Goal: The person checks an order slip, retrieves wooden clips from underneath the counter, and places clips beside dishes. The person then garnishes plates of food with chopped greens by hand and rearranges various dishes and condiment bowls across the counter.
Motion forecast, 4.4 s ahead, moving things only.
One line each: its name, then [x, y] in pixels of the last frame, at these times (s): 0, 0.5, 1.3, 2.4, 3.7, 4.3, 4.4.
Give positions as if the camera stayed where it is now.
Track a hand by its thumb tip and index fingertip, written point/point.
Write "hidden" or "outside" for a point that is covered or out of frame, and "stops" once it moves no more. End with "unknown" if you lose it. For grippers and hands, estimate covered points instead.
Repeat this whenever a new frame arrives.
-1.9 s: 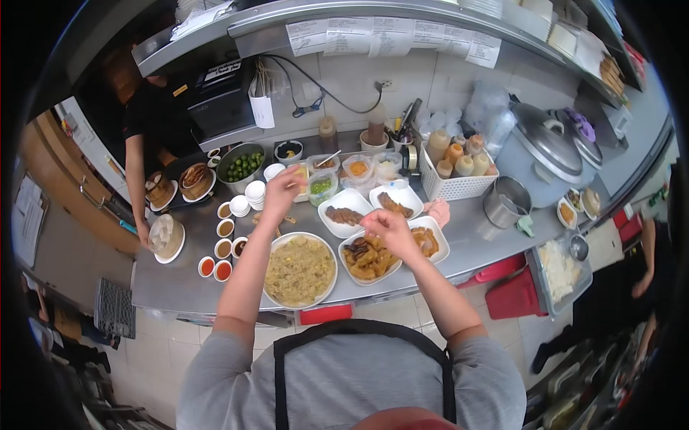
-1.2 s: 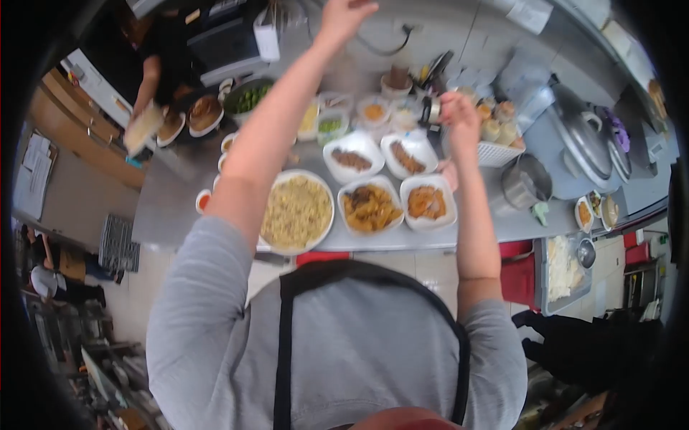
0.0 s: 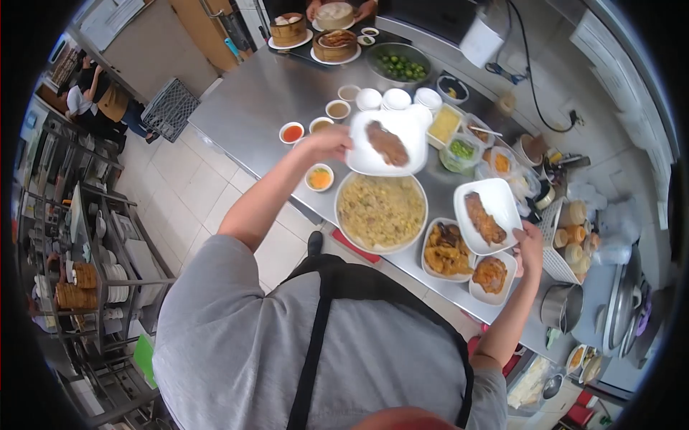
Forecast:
white square dish of sliced brown meat: [386, 142] [239, 87] [248, 56] stops
white square dish with golden fried strip: [487, 216] [295, 88] [270, 62] [264, 57] [275, 67] stops
left hand: [353, 143]/[362, 137] [227, 100]/[230, 97] [242, 66]/[238, 62] [238, 68]/[234, 72] [275, 192]/[276, 192] [328, 188]/[329, 185] [328, 188]/[329, 186]
right hand: [516, 229]/[511, 223] [325, 101]/[325, 100] [281, 66]/[287, 67] [271, 46]/[271, 45] [349, 77]/[363, 90] [473, 108]/[464, 98] [471, 113]/[461, 100]

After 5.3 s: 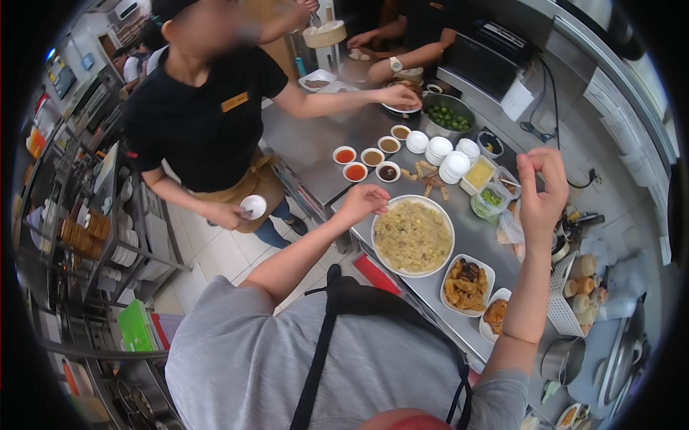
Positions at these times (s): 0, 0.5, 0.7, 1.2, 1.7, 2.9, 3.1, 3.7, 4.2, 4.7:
long printed order slip: hidden hidden hidden [628, 136] [639, 176] [638, 177] [638, 178] [637, 175] stops
left hand: [385, 199]/[388, 196] [413, 197]/[416, 194] [447, 177]/[450, 173] [593, 155]/[593, 148] [621, 174]/[619, 172] [625, 169]/[625, 168] [625, 160]/[625, 165] [626, 157]/[626, 162] [630, 162]/[630, 159] [632, 150]/[634, 148]
right hand: [526, 154]/[531, 166] [575, 166]/[571, 160] [609, 188]/[605, 173] [646, 218]/[644, 217] [640, 191]/[640, 189] [642, 191]/[642, 191] [642, 192]/[642, 191] [641, 193]/[642, 192] [644, 192]/[644, 190] [642, 188]/[643, 186]

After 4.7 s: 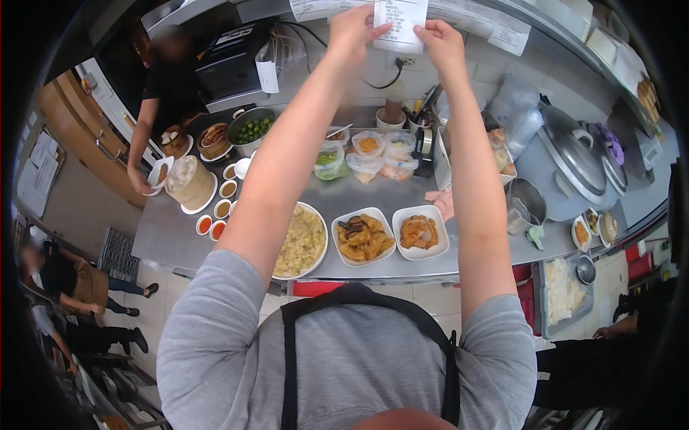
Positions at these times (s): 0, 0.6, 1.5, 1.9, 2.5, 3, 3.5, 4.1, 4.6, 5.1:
long printed order slip: [399, 24] [397, 20] [398, 30] [360, 35] [367, 14] [367, 14] [367, 14] [367, 14] hidden hidden
white printed order slip: hidden hidden [478, 19] [478, 19] [478, 19] [478, 19] [439, 19] [479, 42] hidden hidden
short printed order slip: [309, 9] [308, 8] [278, 10] [278, 10] [278, 10] [278, 10] [278, 10] [278, 10] hidden hidden
left hand: [374, 12]/[377, 8] [295, 12]/outside [346, 23]/[345, 10] [308, 42]/[311, 18] [282, 49]/[284, 37] [250, 139]/[254, 128] [247, 205]/[250, 200] [243, 208]/[247, 205] [222, 230]/[225, 228] [264, 260]/[268, 263]
right hand: [415, 26]/[419, 24] [407, 18]/[404, 7] [412, 40]/[410, 21] [376, 41]/[368, 19] [435, 24]/[434, 29] [410, 9]/[408, 16] [428, 28]/[428, 28] [473, 56]/[471, 56] [449, 70]/[446, 70] [437, 194]/[440, 195]

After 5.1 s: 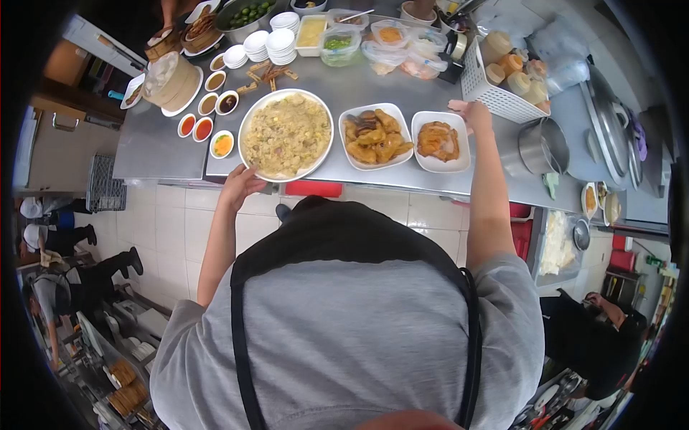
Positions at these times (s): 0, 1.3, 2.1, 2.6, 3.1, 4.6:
white square dish of battered fried pieces: [376, 137] [376, 137] [376, 137] [376, 137] [376, 137] [359, 109]
white square dish of orange cutlet: [440, 141] [454, 147] [436, 86] [442, 97] stops
pink cloth: [461, 110] [507, 217] [443, 147] [505, 163] [442, 158] [364, 158]
left hand: [254, 161]/[259, 163] [439, 163]/[441, 158] [413, 82]/[415, 84] [412, 86]/[409, 86] [364, 160]/[367, 158] [337, 129]/[347, 125]
right hand: [463, 105]/[465, 107] [522, 207]/[519, 199] [436, 157]/[435, 142] [500, 156]/[504, 151] [436, 134]/[430, 120] [348, 147]/[345, 135]

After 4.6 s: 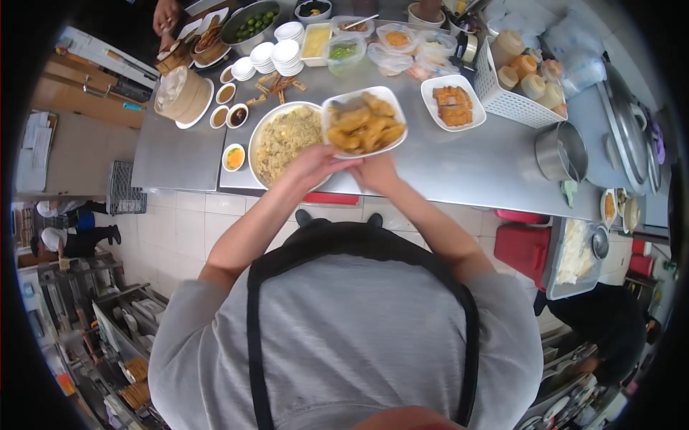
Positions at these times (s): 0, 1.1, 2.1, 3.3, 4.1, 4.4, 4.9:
white square dish of battered fried pieces: [364, 123] [388, 98] stops
large round plate of fried rice: [291, 145] [288, 168] [310, 137] [317, 130] stops
pink cloth: [371, 172] [355, 144] [441, 196] [247, 140] stops
small white cup of orange-yellow sauce: [234, 157] [234, 157] [234, 157] [225, 148] [204, 135] [212, 125] [217, 121]
left hand: [340, 145]/[351, 139] [258, 202]/[260, 188] [265, 161]/[272, 148] [218, 156]/[215, 128] [200, 142]/[199, 115] [206, 134]/[207, 107] [212, 125]/[211, 100]
right hand: [355, 161]/[352, 148] [335, 158]/[327, 139] [436, 199]/[434, 183] [225, 135]/[227, 133] [255, 91]/[258, 88] [249, 77]/[253, 67] outside

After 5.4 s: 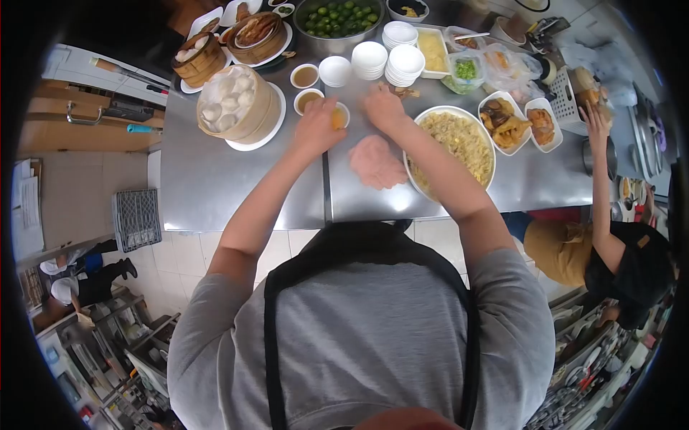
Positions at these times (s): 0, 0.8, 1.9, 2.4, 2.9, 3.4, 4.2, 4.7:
bunch of wooden clips: [390, 92] [365, 113] [355, 150] [368, 130] [368, 138] [469, 216] hidden hidden
left hand: [341, 127]/[335, 92] [366, 118]/[371, 113] [349, 158]/[353, 153] [362, 139]/[378, 132] [357, 144]/[368, 133] [404, 218]/[408, 210] [345, 263]/[343, 265] [322, 272]/[320, 273]
right hand: [368, 104]/[365, 95] [378, 93]/[377, 89] [422, 88]/[422, 83] [380, 109]/[372, 115] [407, 84]/[410, 84] [456, 214]/[449, 210] [532, 211]/[534, 210] [540, 208]/[544, 207]

